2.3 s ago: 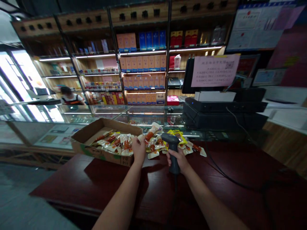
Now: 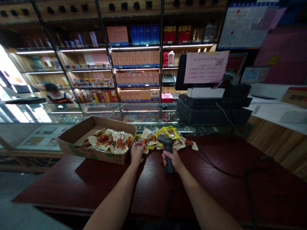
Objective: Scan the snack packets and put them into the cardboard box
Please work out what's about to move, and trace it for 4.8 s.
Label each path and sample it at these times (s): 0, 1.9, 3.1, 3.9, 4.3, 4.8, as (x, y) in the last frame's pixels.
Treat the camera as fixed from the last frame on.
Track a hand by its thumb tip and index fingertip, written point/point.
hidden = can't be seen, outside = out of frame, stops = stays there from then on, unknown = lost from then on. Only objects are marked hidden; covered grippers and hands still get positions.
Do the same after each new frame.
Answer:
black handheld barcode scanner: (167, 148) (138, 142) (172, 145) (164, 152) (164, 152) (164, 149)
clear and white meat snack packet: (145, 140) hidden (101, 133) stops
yellow snack packet: (162, 134) (162, 134) hidden (145, 136) (147, 136) (145, 135)
right hand: (163, 151)/(162, 148) (133, 142)/(134, 143) (168, 148)/(168, 145) (161, 157)/(159, 152) (161, 156)/(160, 153) (161, 153)/(160, 151)

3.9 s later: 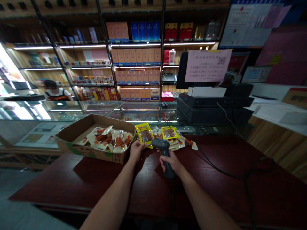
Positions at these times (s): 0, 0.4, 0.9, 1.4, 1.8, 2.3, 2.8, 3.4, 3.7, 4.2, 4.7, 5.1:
black handheld barcode scanner: (164, 151) (163, 151) (164, 149) (144, 140) (148, 143) (167, 146) (166, 147) (165, 147) (165, 148) (164, 148) (162, 153) (163, 151)
yellow snack packet: (145, 135) (146, 135) (143, 133) (113, 134) (116, 137) (120, 136) stops
yellow snack packet: (139, 139) (139, 139) (139, 139) (139, 139) (139, 139) (139, 139) (141, 140) (147, 147) (146, 143) (146, 141) stops
yellow snack packet: (149, 140) (149, 140) (149, 140) (149, 140) (149, 140) (149, 140) (149, 140) (151, 148) (149, 147) stops
left hand: (146, 143)/(140, 146) (146, 145)/(141, 147) (144, 141)/(138, 144) (111, 134)/(105, 137) (114, 133)/(113, 132) (144, 142)/(143, 142) (144, 143)/(144, 144) (150, 148)/(142, 138) (147, 143)/(147, 142) (146, 145)/(144, 137) (145, 143)/(141, 135) (146, 144)/(143, 136)
right hand: (161, 156)/(159, 152) (161, 156)/(160, 153) (160, 153)/(159, 150) (140, 145)/(141, 146) (144, 147)/(146, 148) (164, 149)/(163, 148) (162, 151)/(161, 147) (162, 151)/(161, 148) (162, 151)/(161, 148) (162, 153)/(160, 149) (160, 158)/(159, 154) (161, 156)/(160, 153)

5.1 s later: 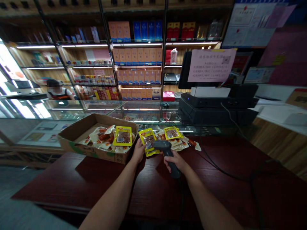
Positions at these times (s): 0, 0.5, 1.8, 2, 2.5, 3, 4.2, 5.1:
black handheld barcode scanner: (166, 152) (154, 143) (171, 149) (170, 150) (170, 151) (168, 152) (152, 141) (171, 144)
yellow snack packet: (148, 139) (130, 127) (107, 136) stops
yellow snack packet: (151, 148) (146, 148) (151, 146) (150, 145) (146, 137) (150, 136) (115, 122) (109, 131)
left hand: (148, 144)/(146, 136) (125, 129)/(125, 125) (152, 152)/(145, 147) (149, 151)/(143, 147) (144, 143)/(142, 140) (149, 143)/(145, 137) (123, 129)/(113, 124) (151, 142)/(147, 141)
right hand: (164, 157)/(163, 153) (151, 146)/(149, 143) (168, 151)/(167, 149) (167, 153)/(165, 150) (167, 155)/(164, 151) (165, 157)/(163, 153) (149, 146)/(148, 143) (167, 147)/(168, 148)

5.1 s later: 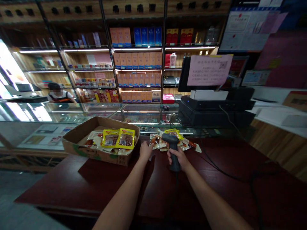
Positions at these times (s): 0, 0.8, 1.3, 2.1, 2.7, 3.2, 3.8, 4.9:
black handheld barcode scanner: (173, 146) (172, 150) (172, 150) (174, 148) (176, 147) (168, 144) (151, 141) (185, 146)
clear and white meat snack packet: (153, 141) (154, 141) (149, 140) (153, 138) (154, 139) (148, 132) (112, 133) (101, 135)
left hand: (153, 144)/(149, 144) (148, 149)/(149, 145) (150, 146)/(148, 147) (145, 141)/(148, 139) (146, 141)/(148, 139) (141, 136)/(143, 134) (112, 134)/(114, 131) (165, 139)/(163, 140)
right hand: (169, 149)/(169, 150) (169, 153)/(167, 150) (169, 153)/(168, 150) (170, 151)/(169, 149) (172, 150)/(172, 148) (165, 147)/(164, 147) (148, 146)/(147, 142) (181, 149)/(179, 147)

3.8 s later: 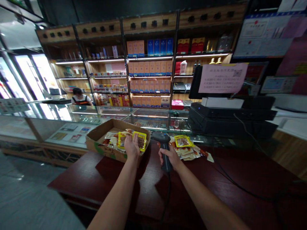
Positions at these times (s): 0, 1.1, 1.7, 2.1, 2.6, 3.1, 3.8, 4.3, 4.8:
black handheld barcode scanner: (163, 145) (196, 153) (188, 157) (188, 158) (184, 153) (158, 143) (192, 150) (203, 152) (195, 155)
clear and white meat snack packet: (127, 134) (117, 135) (117, 135) (117, 135) (117, 135) (117, 135) (117, 135) hidden hidden
yellow snack packet: (183, 141) (178, 141) (168, 140) (169, 141) (159, 132) (124, 131) (125, 134) stops
yellow snack packet: hidden (189, 142) (189, 142) (189, 142) (189, 142) (189, 142) (189, 142) (178, 142) (168, 142)
left hand: (127, 135)/(129, 133) (175, 144)/(173, 145) (168, 147)/(166, 148) (168, 147)/(165, 148) (159, 138)/(157, 140) (131, 132)/(130, 132) (175, 146)/(174, 145) unknown
right hand: (160, 149)/(159, 145) (192, 155)/(190, 153) (186, 161)/(183, 158) (186, 161)/(182, 158) (182, 156)/(180, 155) (155, 146)/(153, 143) (188, 153)/(188, 153) (199, 154)/(197, 153) (192, 158)/(191, 158)

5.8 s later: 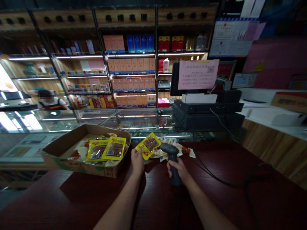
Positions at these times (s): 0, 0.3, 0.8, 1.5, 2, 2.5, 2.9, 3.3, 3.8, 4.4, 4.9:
black handheld barcode scanner: (172, 157) (162, 151) (127, 146) (165, 150) (173, 152) (171, 155) (172, 155) (171, 155) (162, 150) (138, 149) (164, 151)
yellow snack packet: (148, 146) (137, 138) (94, 140) (99, 141) stops
clear and white meat snack packet: hidden (154, 146) (154, 146) (154, 146) (153, 144) (145, 144) (147, 145) (147, 145) (136, 137) (96, 138) (96, 136)
left hand: (142, 148)/(138, 150) (130, 143)/(127, 144) (94, 139)/(82, 137) (146, 147)/(142, 142) (150, 149)/(148, 150) (137, 147)/(137, 148) (139, 147)/(139, 148) (139, 147)/(139, 149) (128, 141)/(128, 140) (96, 140)/(79, 139) (141, 144)/(139, 139)
right hand: (168, 160)/(167, 158) (159, 154)/(160, 156) (121, 151)/(123, 150) (160, 153)/(161, 154) (169, 156)/(170, 156) (167, 158)/(168, 156) (167, 158)/(168, 157) (167, 158)/(169, 158) (158, 153)/(158, 152) (134, 153)/(134, 148) (159, 154)/(161, 156)

